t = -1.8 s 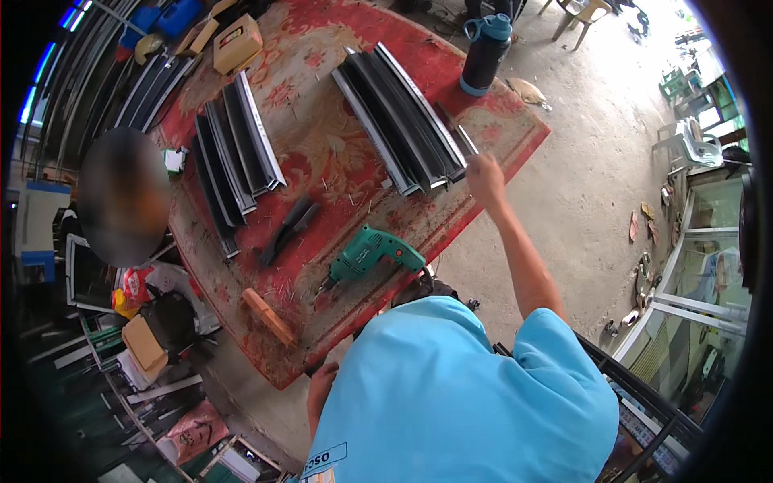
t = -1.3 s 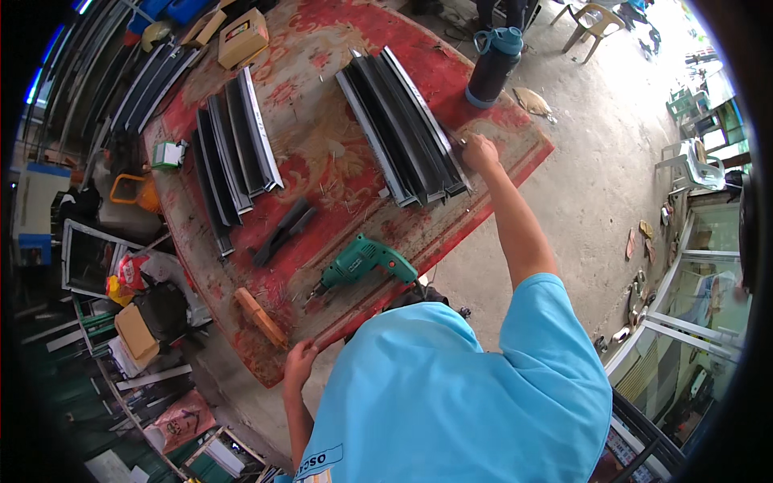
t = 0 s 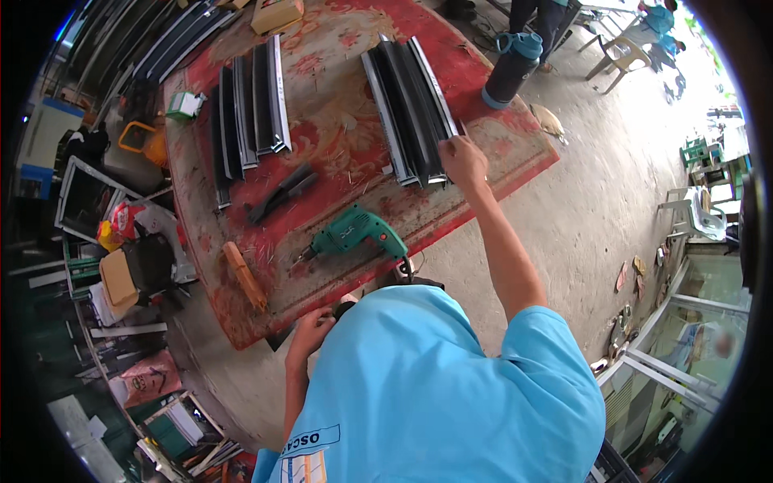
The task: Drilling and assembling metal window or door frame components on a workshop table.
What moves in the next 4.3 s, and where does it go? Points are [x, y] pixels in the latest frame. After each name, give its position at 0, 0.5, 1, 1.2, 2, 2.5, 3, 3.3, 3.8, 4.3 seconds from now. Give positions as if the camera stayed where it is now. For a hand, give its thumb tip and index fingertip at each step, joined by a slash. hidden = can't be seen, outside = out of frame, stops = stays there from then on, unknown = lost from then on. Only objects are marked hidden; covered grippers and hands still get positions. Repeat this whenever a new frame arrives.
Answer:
black aluminum frame profile: [275, 94] [275, 94] [275, 94] [275, 94] [275, 94] [275, 94] [275, 94] [287, 80] [248, 196] [275, 287]
bundle of black aluminum profiles: [411, 111] [421, 108] [414, 109] [419, 108] [416, 108] [420, 103] [418, 89] stops
left hand: [333, 319]/[330, 309] [326, 309]/[321, 299] [326, 313]/[322, 304] [327, 319]/[322, 309] [337, 317]/[332, 305] [326, 330]/[323, 323] [300, 337]/[298, 329] [277, 343]/[276, 334] [231, 279]/[209, 253] [292, 303]/[281, 280]
right hand: [454, 147]/[463, 134] [442, 141]/[443, 144] [433, 147]/[451, 138] [431, 145]/[448, 140] [416, 151]/[437, 124] [412, 149]/[410, 129] [322, 130]/[335, 126] [318, 110]/[333, 109] [354, 193]/[355, 192] [373, 211]/[373, 210]

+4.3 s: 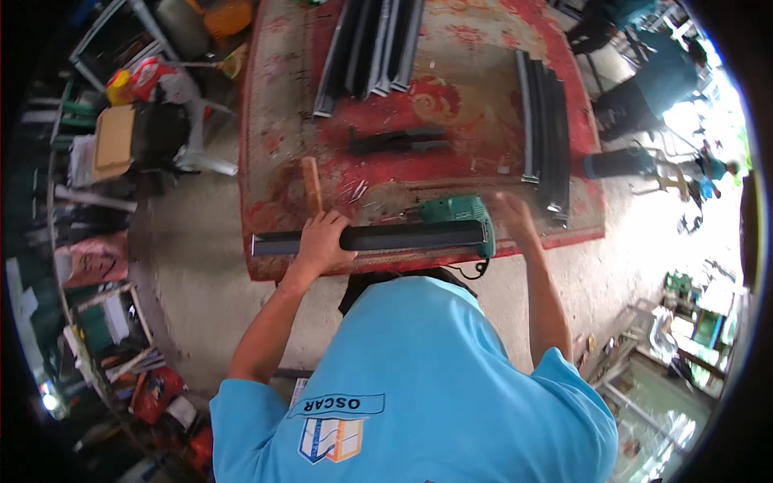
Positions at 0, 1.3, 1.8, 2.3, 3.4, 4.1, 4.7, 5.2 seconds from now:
green electric drill: [460, 211] [494, 250] [503, 172] [495, 162] [491, 162] [488, 164] [486, 163] [482, 155]
black aluminum frame profile: [368, 238] [349, 197] [342, 192] stops
left hand: [350, 255]/[348, 226] [403, 202]/[396, 183] [405, 207]/[402, 188] stops
right hand: [484, 208]/[478, 205] [507, 263]/[502, 252] [513, 189]/[519, 178] [508, 177]/[515, 168] [501, 178]/[510, 167] [499, 182]/[510, 170] [498, 181]/[509, 169] [496, 172]/[502, 157]

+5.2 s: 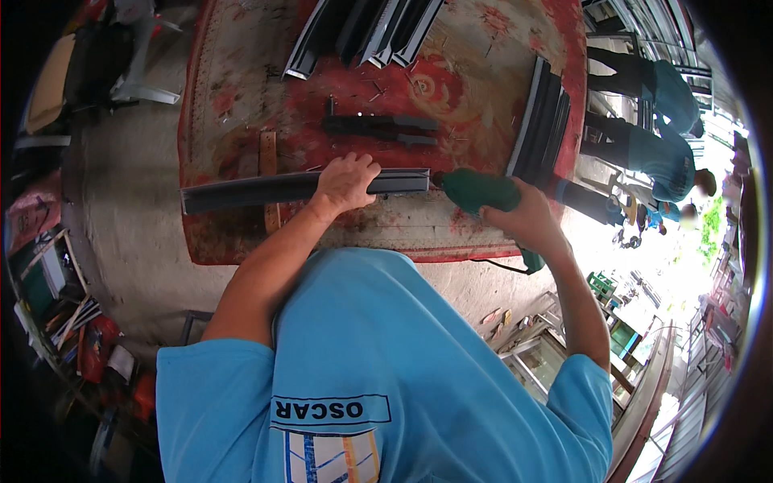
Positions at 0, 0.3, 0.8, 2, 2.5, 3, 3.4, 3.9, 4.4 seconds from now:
green electric drill: [482, 192] [481, 185] [467, 194] [479, 213] [477, 211] [480, 205] [473, 212] [467, 217] [473, 212]
right hand: [488, 211]/[496, 189] [491, 207]/[497, 181] [474, 227]/[483, 180] [482, 238]/[493, 206] [480, 234]/[491, 203] [485, 227]/[493, 201] [476, 234]/[485, 200] [470, 244]/[476, 203] [477, 236]/[492, 205]

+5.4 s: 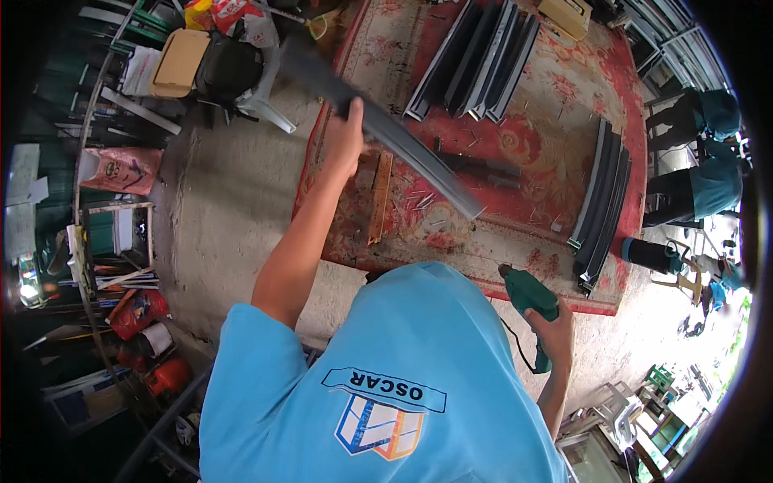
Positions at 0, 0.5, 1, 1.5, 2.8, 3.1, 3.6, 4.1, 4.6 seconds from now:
green electric drill: [531, 297] [532, 293] [542, 245] [533, 231] [514, 228] [508, 227] [520, 224] [531, 219] [529, 215]
black aluminum frame profile: [382, 127] [391, 187] [388, 193] stops
left hand: [358, 98]/[362, 109] [361, 181]/[355, 213] [445, 212]/[450, 189] [446, 215]/[450, 200] stops
right hand: [529, 312]/[541, 297] [529, 309]/[542, 292] [540, 265]/[557, 242] [534, 248]/[548, 224] [517, 252]/[530, 217] [517, 254]/[525, 216] [523, 245]/[542, 219] [532, 237]/[548, 212] [530, 233]/[547, 207]

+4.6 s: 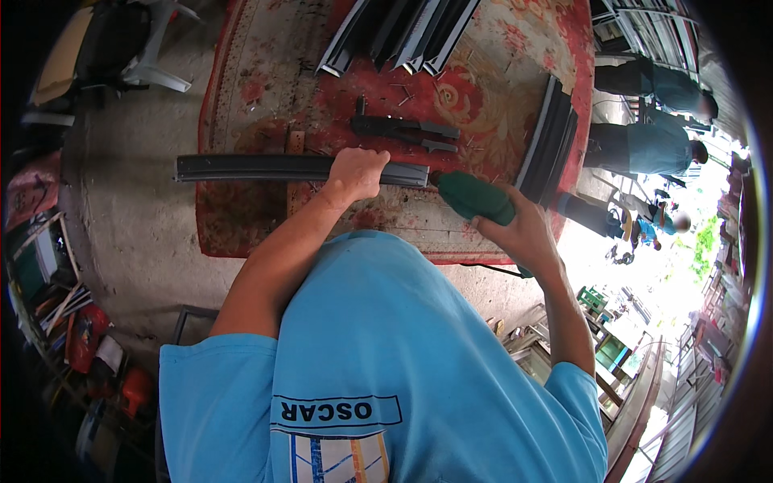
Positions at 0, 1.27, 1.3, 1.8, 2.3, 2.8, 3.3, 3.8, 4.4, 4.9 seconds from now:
green electric drill: [476, 198] [482, 193] [482, 192] [467, 177] [494, 202] [488, 264] [480, 254] [484, 250] [483, 239] [482, 240]
black aluminum frame profile: [301, 168] [302, 169] [302, 169] [301, 168] [303, 163] [302, 161] [284, 22] [280, 23] [273, 30] [273, 30]
black aluminum frame profile: [345, 35] [345, 35] [345, 35] [345, 35] [345, 35] [345, 35] [345, 35] [345, 35] outside [434, 196]
left hand: [372, 176]/[379, 162] [372, 178]/[378, 166] [372, 178]/[378, 166] [369, 180]/[376, 163] [368, 178]/[373, 157] [340, 179]/[349, 146] [296, 42]/[272, 25] [320, 4]/outside [319, 22]/[311, 33] [315, 175]/[317, 166]
right hand: [479, 223]/[495, 187] [487, 218]/[497, 180] [487, 219]/[497, 180] [482, 201]/[483, 162] [494, 226]/[507, 198] [485, 275]/[491, 267] [477, 267]/[485, 255] [479, 262]/[491, 250] [480, 256]/[492, 234] [481, 258]/[496, 231]

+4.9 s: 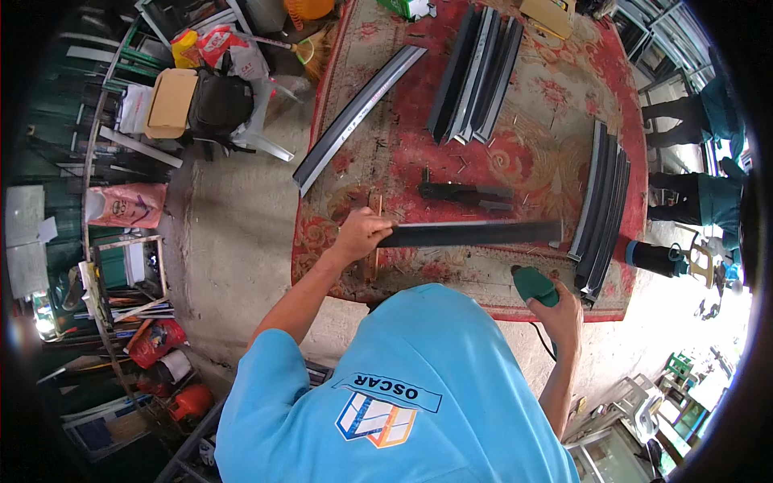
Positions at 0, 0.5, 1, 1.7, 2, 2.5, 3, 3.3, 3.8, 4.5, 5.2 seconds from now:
green electric drill: [535, 287] [533, 295] [537, 297] [556, 290] [576, 285] [586, 275] [587, 273] [587, 273] [587, 272] [586, 272] [587, 259]
black aluminum frame profile: [465, 233] [441, 239] [447, 246] [450, 245] [451, 248] stops
left hand: [390, 231]/[392, 224] [392, 232]/[395, 226] [406, 240]/[409, 228] [440, 260]/[444, 230] [460, 262]/[460, 240] [458, 261]/[456, 242] stops
right hand: [532, 303]/[550, 279] [528, 310]/[545, 289] [530, 310]/[549, 290] [555, 308]/[570, 292] [574, 296]/[584, 288] [586, 284]/[594, 277] [587, 284]/[593, 277] [588, 283]/[594, 276] [588, 283]/[593, 275] [588, 282]/[594, 274] [588, 275]/[595, 261]

